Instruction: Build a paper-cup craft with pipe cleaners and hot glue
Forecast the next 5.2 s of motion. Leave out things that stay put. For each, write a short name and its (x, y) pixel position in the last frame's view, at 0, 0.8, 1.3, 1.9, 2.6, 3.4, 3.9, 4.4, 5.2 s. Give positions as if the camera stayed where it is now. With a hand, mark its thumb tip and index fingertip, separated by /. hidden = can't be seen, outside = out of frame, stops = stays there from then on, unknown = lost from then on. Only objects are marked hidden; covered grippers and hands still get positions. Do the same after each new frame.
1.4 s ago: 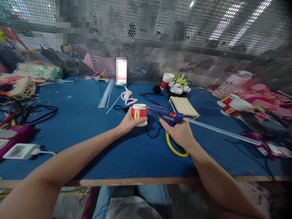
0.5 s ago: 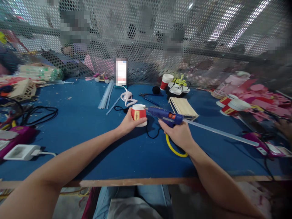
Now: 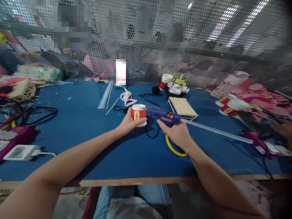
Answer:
red and white paper cup: (139, 115) (139, 115) (139, 115) (139, 115) (139, 114) (139, 117) (140, 121) stops
blue hot glue gun: (164, 116) (163, 116) (165, 114) (163, 116) (165, 113) (184, 96) (180, 102) (180, 103) (182, 105)
black pipe cleaner: (153, 137) (153, 137) (153, 137) (153, 137) (153, 137) (153, 137) (153, 137) (153, 124) (152, 102)
left hand: (146, 119)/(140, 109) (146, 119)/(140, 109) (145, 118)/(140, 109) (146, 119)/(140, 108) (144, 118)/(140, 108) (144, 124)/(138, 109) (150, 136)/(153, 123) (160, 129)/(160, 130) (149, 103)/(150, 101)
right hand: (166, 124)/(156, 121) (165, 124)/(156, 122) (168, 123)/(158, 120) (162, 125)/(156, 120) (165, 123)/(157, 119) (183, 100)/(188, 102) (181, 104)/(186, 107) (173, 103)/(173, 104) (158, 107)/(154, 110)

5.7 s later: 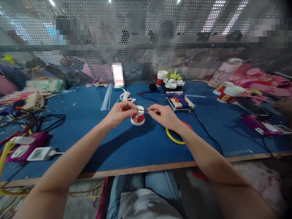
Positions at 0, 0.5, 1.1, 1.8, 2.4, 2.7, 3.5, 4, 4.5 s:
left hand: (137, 111)/(137, 110) (134, 117)/(134, 118) (135, 117)/(132, 117) (136, 117)/(135, 117) (135, 117)/(134, 117) (135, 117)/(134, 117) (134, 116)/(133, 116) (135, 116)/(133, 116) (137, 115)/(138, 108)

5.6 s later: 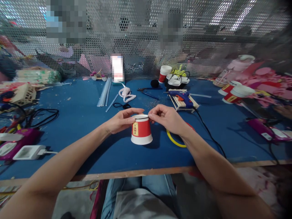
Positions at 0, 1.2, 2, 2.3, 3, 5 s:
red and white paper cup: (142, 130) (141, 130) (140, 131) (139, 131) (138, 130) (138, 119)
blue hot glue gun: (182, 96) (182, 96) (182, 96) (182, 96) (182, 96) (182, 85)
black pipe cleaner: (143, 118) (142, 118) (142, 120) (143, 120) (143, 118) (147, 123)
right hand: (149, 116)/(153, 117) (149, 116)/(153, 117) (148, 116)/(149, 118) (148, 117)/(148, 119) (151, 120)/(147, 117) (180, 96)/(184, 97)

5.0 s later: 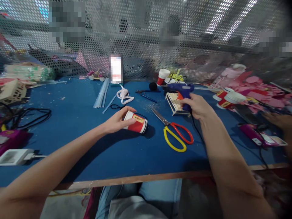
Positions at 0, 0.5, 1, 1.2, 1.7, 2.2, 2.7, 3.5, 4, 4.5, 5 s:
red and white paper cup: (136, 123) (132, 119) stops
blue hot glue gun: (181, 90) (173, 110) (171, 115) (170, 115) (171, 114) (172, 112) stops
left hand: (136, 120)/(136, 113) (133, 114)/(133, 109) (133, 113)/(132, 108) (133, 113)/(132, 108) (134, 114)/(132, 108) (133, 114)/(133, 108) (133, 114)/(133, 107) stops
right hand: (178, 100)/(182, 101) (166, 120)/(166, 122) (163, 124)/(175, 132) (163, 124)/(175, 131) (163, 123)/(168, 129) (165, 122)/(167, 127) (165, 122)/(167, 127) (166, 121)/(168, 127) (166, 123)/(167, 127) (166, 122)/(168, 126) (165, 120)/(167, 126)

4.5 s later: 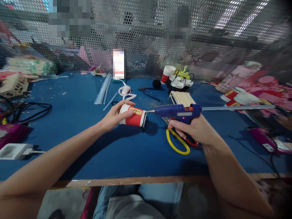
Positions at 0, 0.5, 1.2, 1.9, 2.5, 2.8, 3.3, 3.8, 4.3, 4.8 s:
left hand: (134, 111)/(134, 106) (133, 111)/(134, 106) (134, 113)/(134, 106) (134, 112)/(135, 106) (133, 112)/(135, 106) (132, 111)/(133, 104) (132, 112)/(132, 104) (135, 114)/(132, 103) (135, 117)/(132, 103) (135, 120)/(133, 104)
right hand: (170, 123)/(172, 127) (169, 121)/(170, 127) (170, 121)/(172, 127) (169, 124)/(169, 128) (169, 119)/(168, 126) (170, 120)/(169, 128) (169, 119)/(168, 127) (169, 119)/(168, 127) (172, 119)/(173, 127) (172, 121)/(177, 129)

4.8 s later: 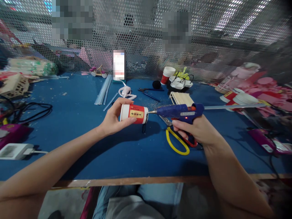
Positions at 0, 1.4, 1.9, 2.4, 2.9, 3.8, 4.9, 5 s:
black pipe cleaner: (146, 123) (146, 120) (146, 120) (146, 119) (146, 120) (145, 119) (145, 110) (145, 109)
left hand: (135, 121)/(133, 104) (135, 117)/(132, 104) (135, 116)/(133, 104) (133, 110)/(133, 104) (133, 112)/(133, 104) (133, 109)/(131, 104) (138, 116)/(137, 108) (139, 117)/(139, 109)
right hand: (173, 122)/(177, 129) (171, 119)/(171, 127) (171, 119)/(170, 125) (170, 123)/(170, 130) (171, 119)/(170, 125) (170, 120)/(169, 124) (167, 121)/(165, 121) (167, 123)/(165, 121)

